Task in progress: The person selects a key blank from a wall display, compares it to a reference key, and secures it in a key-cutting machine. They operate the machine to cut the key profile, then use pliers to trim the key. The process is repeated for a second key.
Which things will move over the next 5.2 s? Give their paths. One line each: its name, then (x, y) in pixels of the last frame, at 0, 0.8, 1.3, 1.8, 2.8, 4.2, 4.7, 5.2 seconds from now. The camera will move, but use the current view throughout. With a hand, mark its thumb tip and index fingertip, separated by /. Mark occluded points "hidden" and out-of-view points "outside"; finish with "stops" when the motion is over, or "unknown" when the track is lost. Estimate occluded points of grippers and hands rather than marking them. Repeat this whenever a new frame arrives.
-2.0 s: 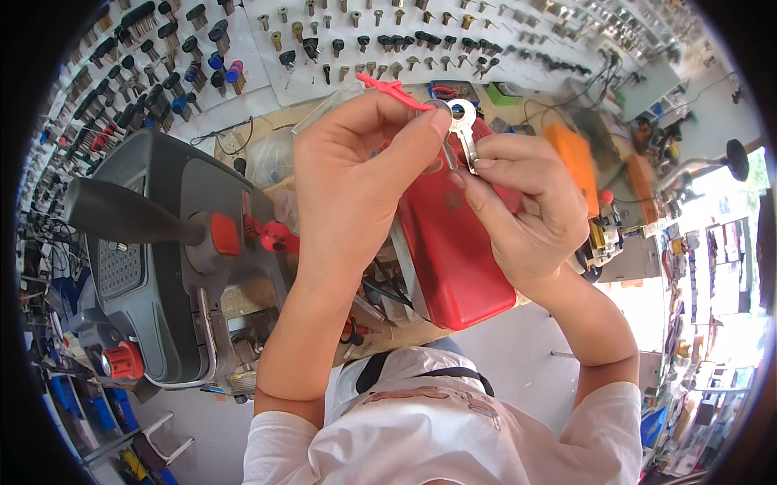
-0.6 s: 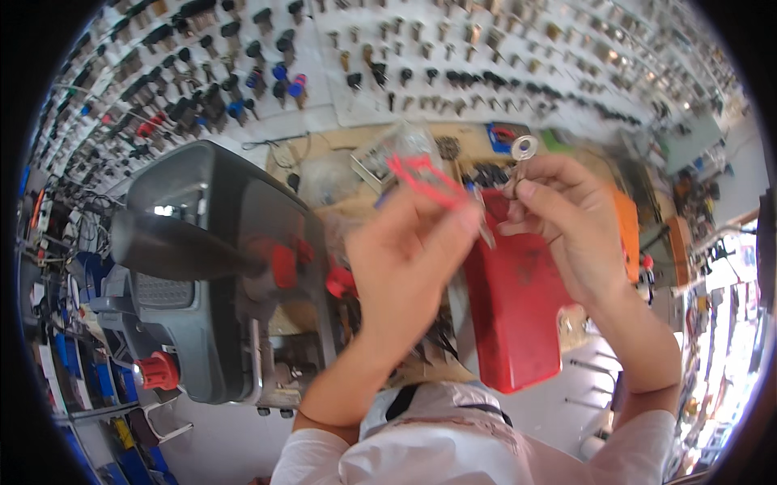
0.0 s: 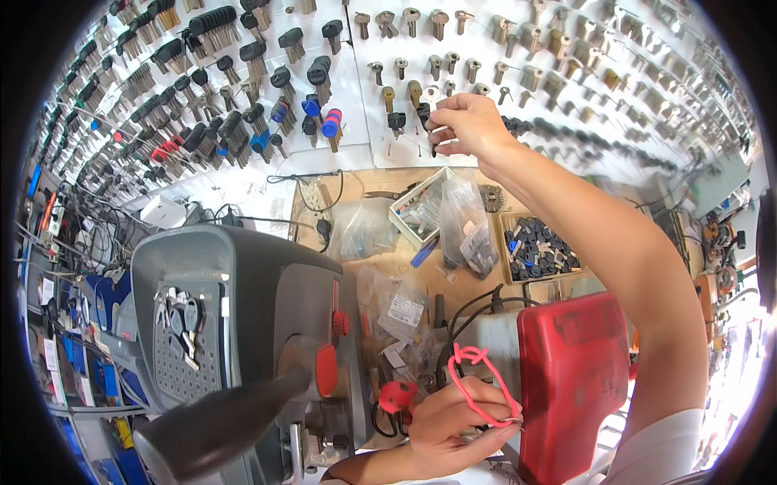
key with red cord loop: (512, 416) (495, 422) (627, 484) (689, 458) (714, 403) (719, 366) (718, 359) (717, 344)
silver round-headed key blank: (433, 104) (473, 141) (637, 476) (691, 456) (714, 405) (718, 369) (717, 361) (717, 343)
left hand: (506, 424)/(506, 412) (490, 426)/(491, 416) outside/(622, 482) (691, 458)/(688, 456) (717, 401)/(714, 402) (720, 364)/(718, 366) (719, 356)/(717, 358) (718, 342)/(716, 343)
right hand: (432, 115)/(433, 115) (483, 165)/(477, 162) outside/(638, 479) (684, 466)/(683, 461) (714, 410)/(712, 408) (720, 372)/(717, 372) (718, 365)/(716, 364) (719, 347)/(716, 348)

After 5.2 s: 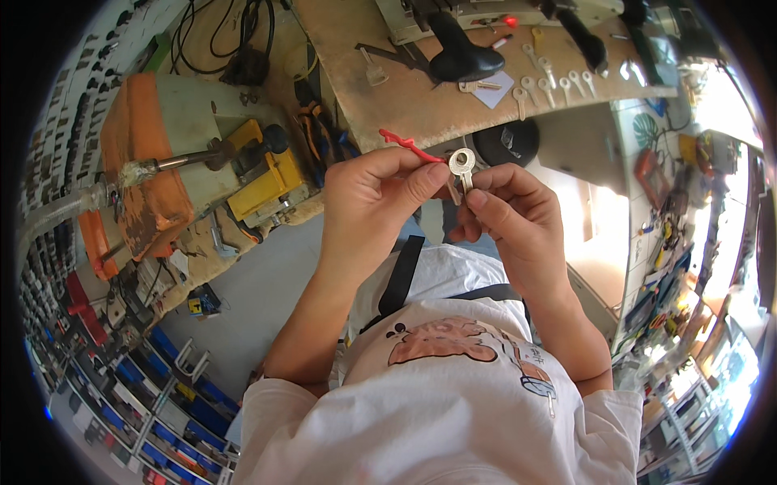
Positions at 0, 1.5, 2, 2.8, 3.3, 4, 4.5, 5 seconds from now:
key with red cord loop: (447, 176) outside (391, 1) (391, 6) stops
silver round-headed key blank: (464, 171) hidden (530, 100) (508, 111) (495, 102) (494, 101) hidden hidden
left hand: (442, 170)/(445, 168) (387, 14)/(396, 16) (392, 17)/(394, 4) (392, 19)/outside (395, 21)/(396, 0) (401, 21)/(394, 15) (397, 19)/(392, 12) (398, 25)/(390, 15)
right hand: (478, 194)/(468, 190) (599, 87)/(581, 56) (503, 114)/(506, 107) (452, 114)/(494, 54) (453, 106)/(482, 63) (458, 100)/(485, 63) (445, 87)/(483, 80) (452, 79)/(484, 95)

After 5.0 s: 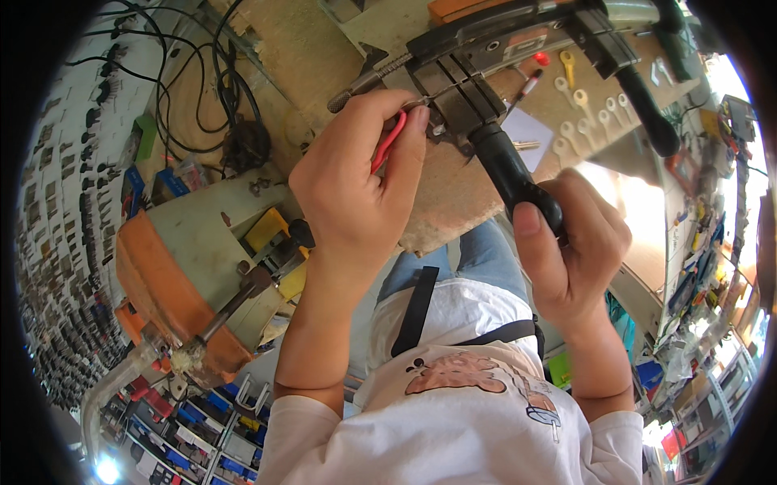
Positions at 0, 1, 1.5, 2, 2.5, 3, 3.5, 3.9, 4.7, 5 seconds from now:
key with red cord loop: (407, 109) hidden hidden hidden hidden (349, 58) stops
silver round-headed key blank: hidden (678, 154) (543, 45) (538, 48) (542, 51) outside stops
black clamp wing handle: (528, 200) (530, 206) (530, 210) (530, 210) (530, 210) (530, 210) (475, 148) (445, 139) (480, 35) (485, 17)
black clamp wing handle: (657, 126) (657, 126) (606, 129) (609, 140) (612, 139) (615, 121) (613, 59) (659, 17) stops
key-cutting machine carriage: (521, 44) (521, 44) (521, 44) (521, 44) (521, 44) (521, 44) (526, 25) (526, 18) outside outside
left hand: (419, 118)/(405, 106) (673, 157)/(672, 123) (568, 38)/(572, 23) (556, 38)/(567, 22) (559, 38)/(569, 21) (417, 53)/(406, 25) (520, 187)/(454, 106) (510, 185)/(393, 157) (555, 89)/(399, 27) (565, 75)/(395, 13)
right hand: (505, 209)/(540, 213) (707, 147)/(686, 119) (649, 146)/(614, 134) (622, 157)/(651, 110) (652, 133)/(639, 93) (620, 137)/(646, 108) (664, 71)/(666, 47) unknown

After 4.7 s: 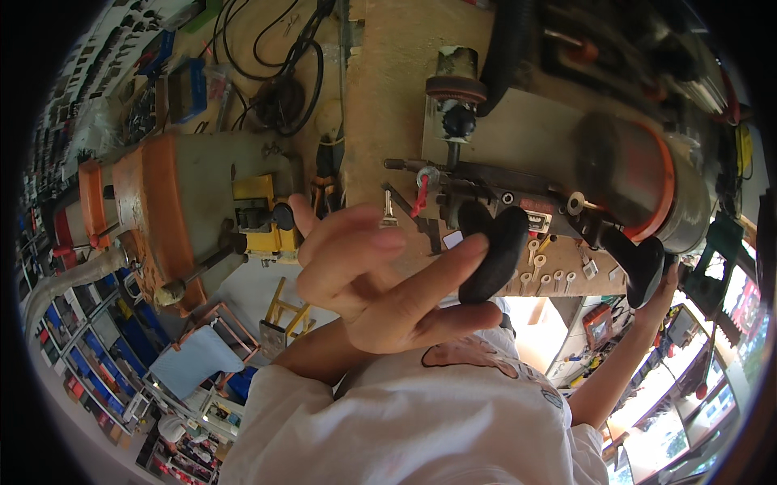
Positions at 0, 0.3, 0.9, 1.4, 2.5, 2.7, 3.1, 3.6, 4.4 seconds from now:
black clamp wing handle: (493, 252) (506, 248) (432, 250) (420, 240) stops
black clamp wing handle: (640, 266) (640, 266) (640, 266) (640, 266) (616, 251) (614, 252) (608, 257) (633, 261) (616, 273)
left hand: (485, 331)/(454, 250) (493, 331)/(458, 251) (434, 318)/(396, 237) (322, 209)/(436, 80) (571, 204)/(549, 208) (576, 206)/(553, 214) (576, 205)/(553, 215) (575, 208)/(553, 216) (562, 194)/(541, 193)
right hand: (675, 267)/(664, 240) (678, 265)/(666, 244) (679, 261)/(665, 238) (675, 264)/(665, 238) (598, 252)/(645, 237) (598, 239)/(640, 226) (596, 273)/(633, 232) (631, 230)/(650, 212) (619, 297)/(650, 226)

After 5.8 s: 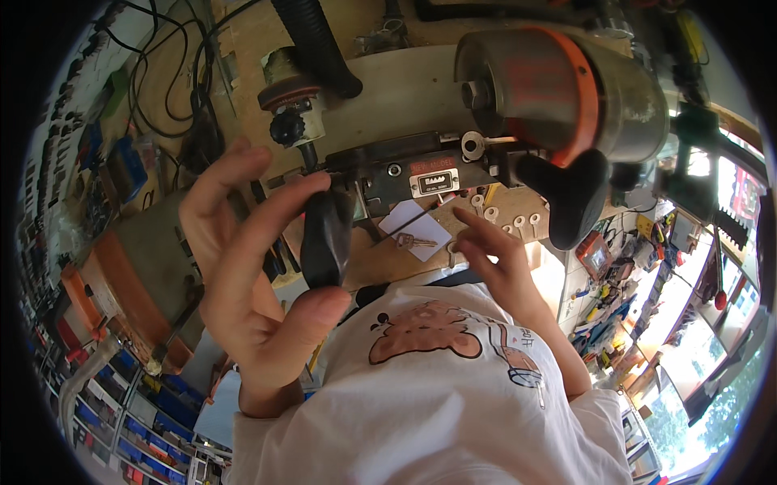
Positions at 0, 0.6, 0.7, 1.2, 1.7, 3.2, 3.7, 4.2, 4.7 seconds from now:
black clamp wing handle: (325, 236) (329, 245) (345, 240) (356, 231) (346, 233) (343, 236) (346, 235) (316, 228) (316, 228)
key-cutting machine carriage: (433, 181) (424, 185) (418, 188) (410, 189) (401, 175) (418, 169) (425, 167) (431, 177) (431, 177)
left hand: (345, 309)/(290, 179) (356, 313)/(303, 191) (373, 312)/(314, 192) (370, 302)/(319, 181) (389, 305)/(218, 119) (380, 314)/(209, 130) (380, 308)/(209, 130) (353, 297)/(181, 146) (557, 288)/(560, 273)
right hand: (467, 245)/(460, 212) (449, 234)/(448, 206) (447, 232)/(448, 200) (503, 228)/(494, 206) (651, 210)/(647, 198) (653, 171)/(632, 152) (653, 166)/(633, 147) (643, 169)/(622, 155) (543, 327)/(582, 295)

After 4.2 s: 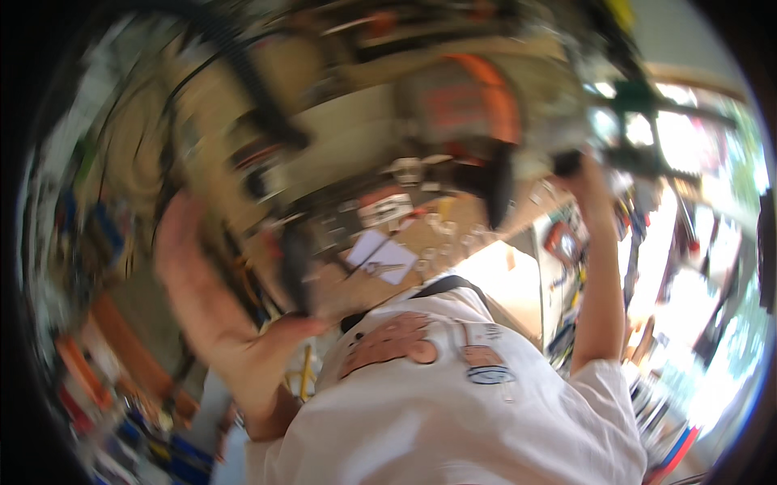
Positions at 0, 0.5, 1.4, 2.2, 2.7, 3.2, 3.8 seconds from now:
small metal tin base: hidden (584, 175) (584, 175) (563, 245) (541, 197) (548, 204) (557, 203)
blue tin lid with gold interior: hidden (587, 173) (587, 173) (603, 259) (579, 205) (576, 198) (576, 198)
left hand: (336, 319)/(173, 211) (525, 281)/(528, 267) (516, 289)/(509, 266) (590, 242)/(581, 237) (551, 185)/(553, 184) (547, 190)/(549, 184) (557, 205)/(555, 202)
right hand: (589, 152)/(567, 144) (521, 319)/(552, 282) (562, 174)/(570, 159) (592, 265)/(583, 246) (578, 205)/(569, 202) (551, 224)/(558, 219) (547, 214)/(550, 211)

